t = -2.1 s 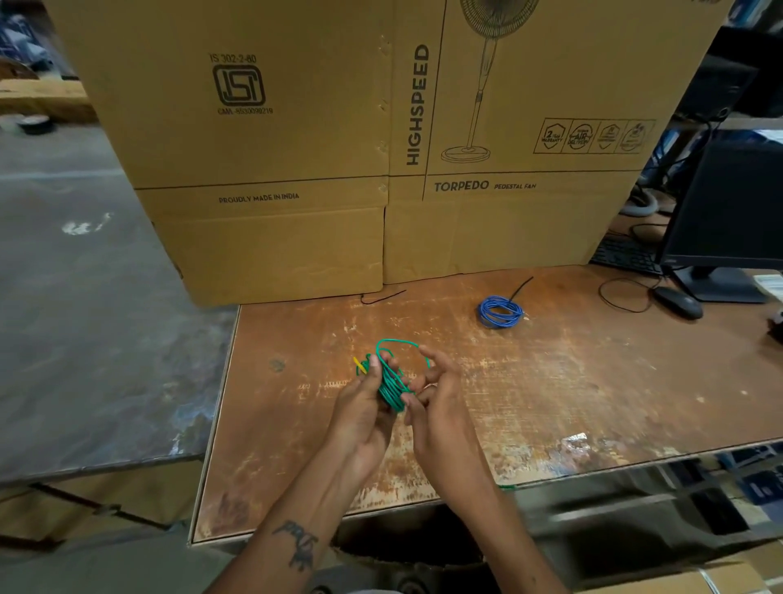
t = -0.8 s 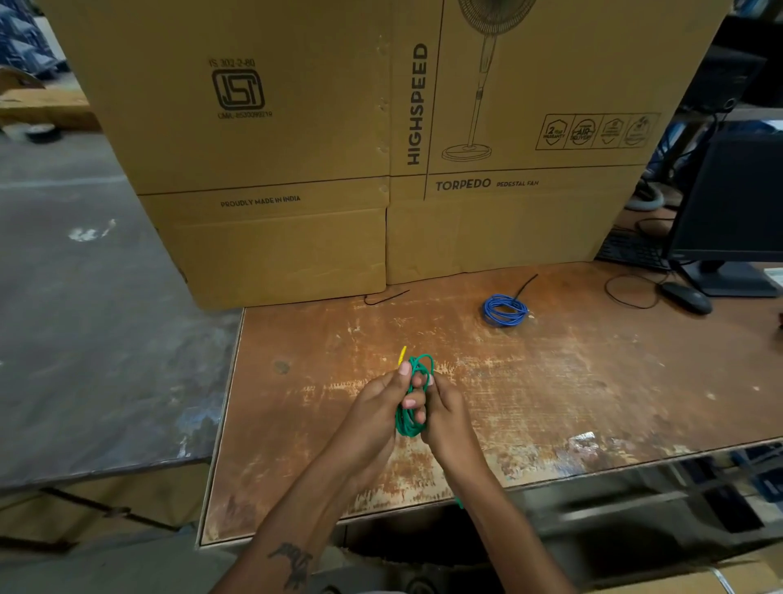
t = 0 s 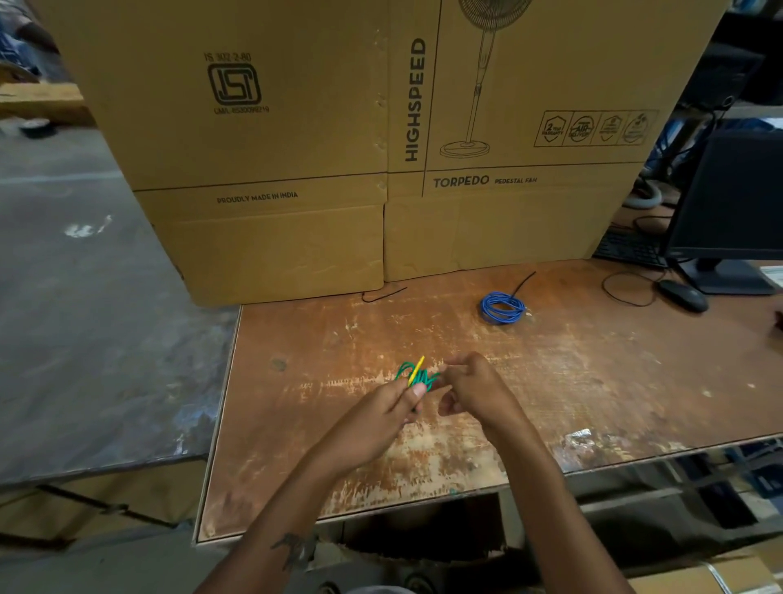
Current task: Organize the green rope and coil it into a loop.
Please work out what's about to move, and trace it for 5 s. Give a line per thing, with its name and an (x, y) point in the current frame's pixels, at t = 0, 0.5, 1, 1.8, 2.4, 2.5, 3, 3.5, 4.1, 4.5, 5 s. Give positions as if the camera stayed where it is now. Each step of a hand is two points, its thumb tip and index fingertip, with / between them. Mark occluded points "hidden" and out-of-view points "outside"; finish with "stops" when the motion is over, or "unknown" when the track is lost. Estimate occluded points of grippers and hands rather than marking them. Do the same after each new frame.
green rope with yellow tip: (420, 378) (393, 371) (391, 349) (416, 382) (410, 410) (410, 416) (411, 418) (364, 405) (361, 367) (382, 334) (362, 329)
left hand: (424, 384)/(420, 413) (414, 371)/(422, 390) (387, 352)/(399, 375) (418, 389)/(420, 413) (400, 383)/(411, 409) (397, 384)/(408, 411) (404, 383)/(402, 417) (351, 376)/(354, 413) (347, 332)/(360, 364) (367, 315)/(373, 337) (346, 317)/(353, 335)
right hand: (446, 368)/(444, 364) (420, 366)/(408, 364) (424, 388)/(398, 445) (435, 371)/(419, 357) (426, 373)/(401, 346) (427, 379)/(400, 351) (422, 385)/(403, 350) (359, 381)/(366, 369) (366, 347)/(365, 339) (384, 307)/(371, 311) (367, 295)/(368, 294)

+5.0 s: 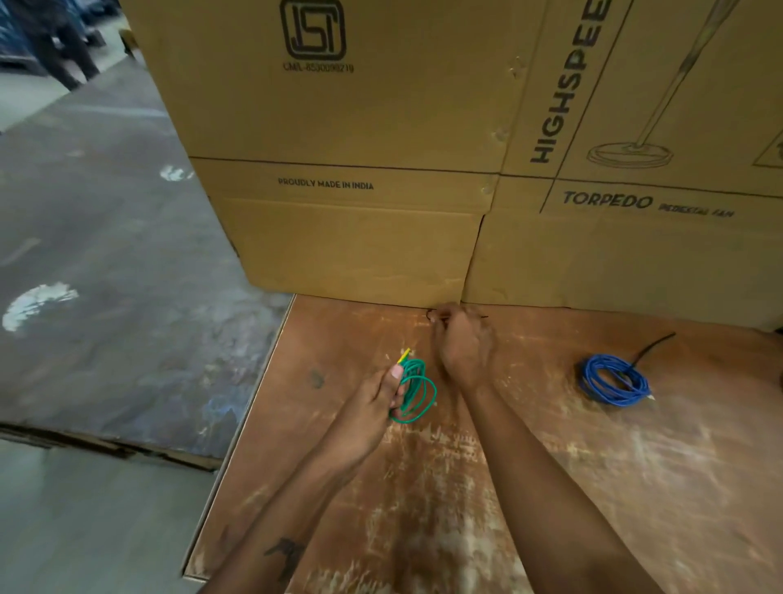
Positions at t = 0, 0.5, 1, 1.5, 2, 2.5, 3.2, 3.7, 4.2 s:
green rope with yellow tip: (415, 389) (409, 377) (414, 383) (417, 395) (409, 413) (416, 416) (430, 433) (429, 427) (421, 441)
black zip tie: (437, 314) (436, 335) (439, 406) (437, 427) (403, 459) (432, 442) (443, 443) (447, 448) (454, 457)
left hand: (398, 367)/(401, 395) (391, 348)/(399, 378) (398, 367)/(409, 397) (407, 399)/(420, 400) (396, 406)/(409, 431) (416, 425)/(405, 404) (424, 427)/(423, 420) (429, 427)/(415, 420) (415, 415)/(404, 428)
right hand: (435, 319)/(437, 316) (447, 340)/(444, 339) (426, 403)/(424, 395) (430, 420)/(446, 392) (419, 438)/(432, 420) (425, 436)/(462, 434) (442, 445)/(464, 440) (437, 447)/(453, 449) (437, 462)/(440, 441)

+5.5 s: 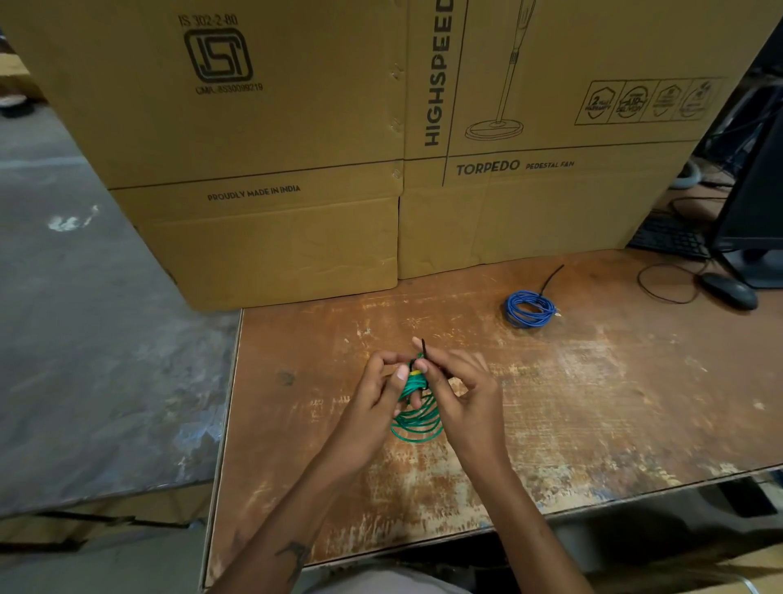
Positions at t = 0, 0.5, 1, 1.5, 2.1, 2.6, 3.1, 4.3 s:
green rope with yellow tip: (417, 407) (416, 406) (413, 399) (414, 395) (417, 396) (416, 393) (416, 392) (411, 383)
black zip tie: (422, 353) (423, 345) (412, 378) (415, 371) (418, 377) (418, 375) (417, 373) (415, 367)
left hand: (406, 368)/(417, 364) (403, 364)/(403, 374) (398, 365)/(400, 373) (404, 367)/(403, 376) (407, 371)/(411, 381) (409, 374)/(412, 382) (408, 374)/(411, 378) (407, 369)/(412, 369)
right hand: (424, 365)/(422, 340) (422, 357)/(421, 357) (420, 371)/(420, 362) (423, 375)/(421, 374) (427, 377)/(424, 384) (426, 377)/(422, 384) (425, 378)/(422, 383) (424, 373)/(417, 374)

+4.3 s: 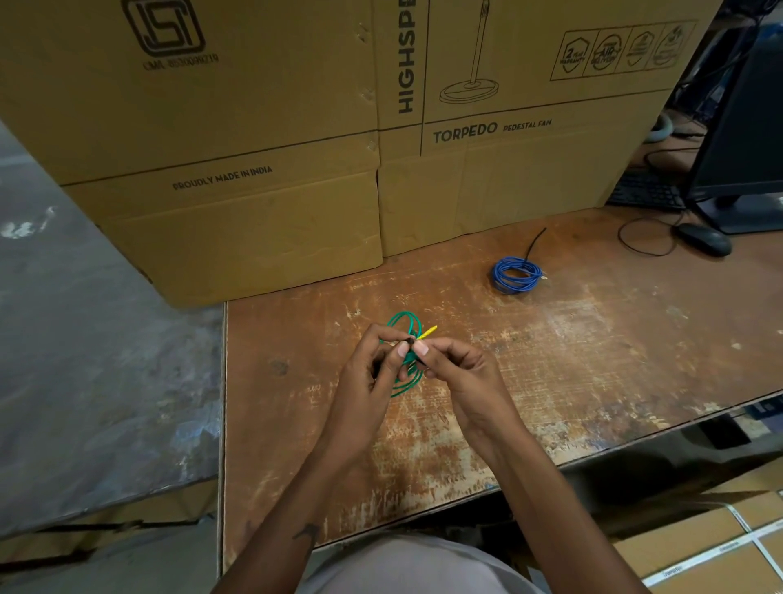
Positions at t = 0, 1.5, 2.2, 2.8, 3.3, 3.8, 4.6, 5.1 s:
green rope with yellow tip: (409, 359) (403, 352) (405, 367) (402, 380) (406, 391) (422, 408) (419, 396) (419, 389)
black zip tie: (411, 343) (408, 340) (415, 355) (406, 355) (411, 361) (429, 370) (414, 344) (409, 337)
left hand: (403, 346)/(408, 345) (402, 341)/(406, 337) (410, 355)/(414, 354) (397, 353)/(398, 356) (408, 363)/(407, 368) (426, 375)/(424, 379) (404, 354)/(417, 362) (409, 350)/(400, 364)
right hand: (420, 347)/(413, 349) (417, 344)/(409, 350) (422, 356)/(415, 363) (416, 360)/(415, 350) (413, 362)/(414, 345) (418, 336)/(419, 354) (406, 314)/(416, 319) (401, 311)/(410, 315)

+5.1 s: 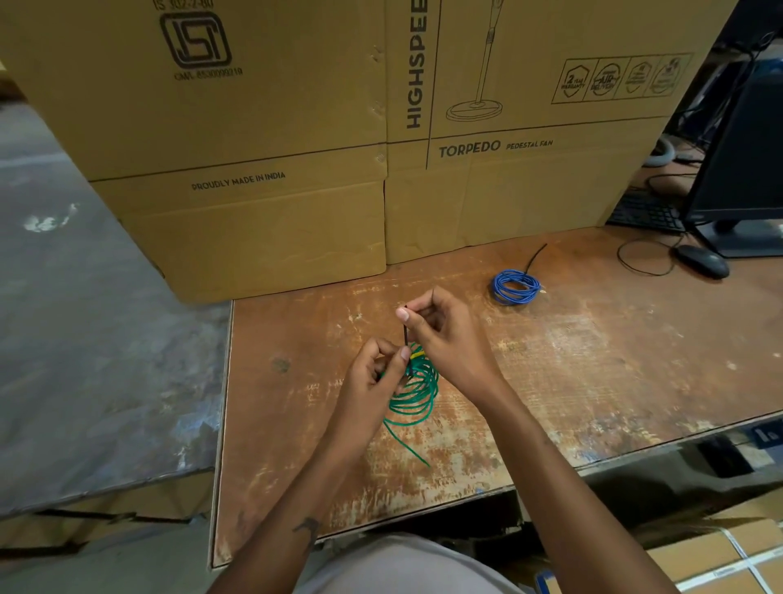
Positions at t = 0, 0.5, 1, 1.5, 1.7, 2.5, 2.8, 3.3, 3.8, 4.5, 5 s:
green rope with yellow tip: (414, 387) (412, 382) (409, 384) (399, 374) (400, 366) (395, 343) (399, 337) (409, 335) (423, 330) (409, 342) (410, 368)
black zip tie: (406, 337) (399, 326) (410, 313) (389, 318) (402, 317) (424, 315) (437, 317) (455, 331) (471, 322) (445, 318) (437, 320)
left hand: (405, 349)/(397, 363) (407, 352)/(401, 366) (407, 346)/(395, 365) (395, 336)/(393, 348) (394, 332)/(393, 331) (379, 341)/(382, 334) (368, 338)/(359, 324) (383, 347)/(371, 332) (424, 365)/(414, 351) (435, 363)/(395, 350) (402, 331)/(421, 326)
right hand: (400, 311)/(408, 316) (404, 305)/(401, 307) (403, 335)/(404, 334) (405, 346)/(393, 340) (407, 347)/(401, 329) (410, 340)/(414, 322) (411, 340)/(414, 331) (406, 346)/(417, 338) (418, 332)/(423, 332) (426, 336)/(409, 336) (432, 344)/(413, 340)

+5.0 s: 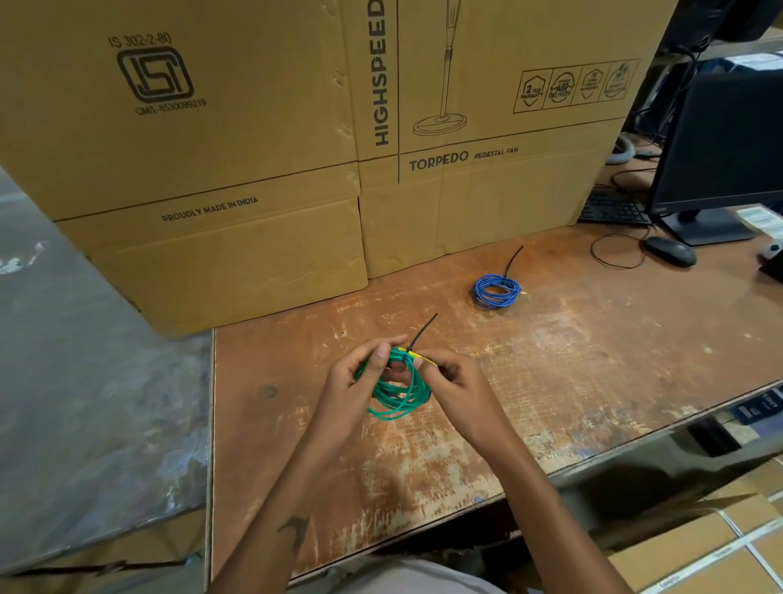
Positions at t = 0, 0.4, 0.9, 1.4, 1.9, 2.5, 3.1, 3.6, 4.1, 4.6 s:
green rope with yellow tip: (398, 383) (385, 375) (382, 366) (385, 367) (385, 370) (381, 365) (393, 357) (458, 328) (459, 305) (456, 305)
black zip tie: (421, 333) (397, 317) (382, 310) (389, 313) (384, 316) (382, 313) (397, 323) (471, 301) (457, 277) (455, 275)
left hand: (387, 347)/(405, 340) (393, 358)/(387, 345) (388, 344)/(380, 329) (391, 346)/(383, 334) (395, 350)/(383, 347) (384, 342)/(381, 332) (384, 331)/(386, 318) (440, 315)/(436, 309) (443, 302)/(436, 305) (447, 305)/(443, 304)
right hand: (418, 358)/(398, 355) (413, 349)/(413, 343) (420, 344)/(410, 328) (417, 343)/(409, 332) (412, 341)/(410, 338) (407, 337)/(413, 325) (404, 335)/(398, 339) (481, 320)/(483, 317) (478, 303)/(474, 296) (465, 324)/(474, 306)

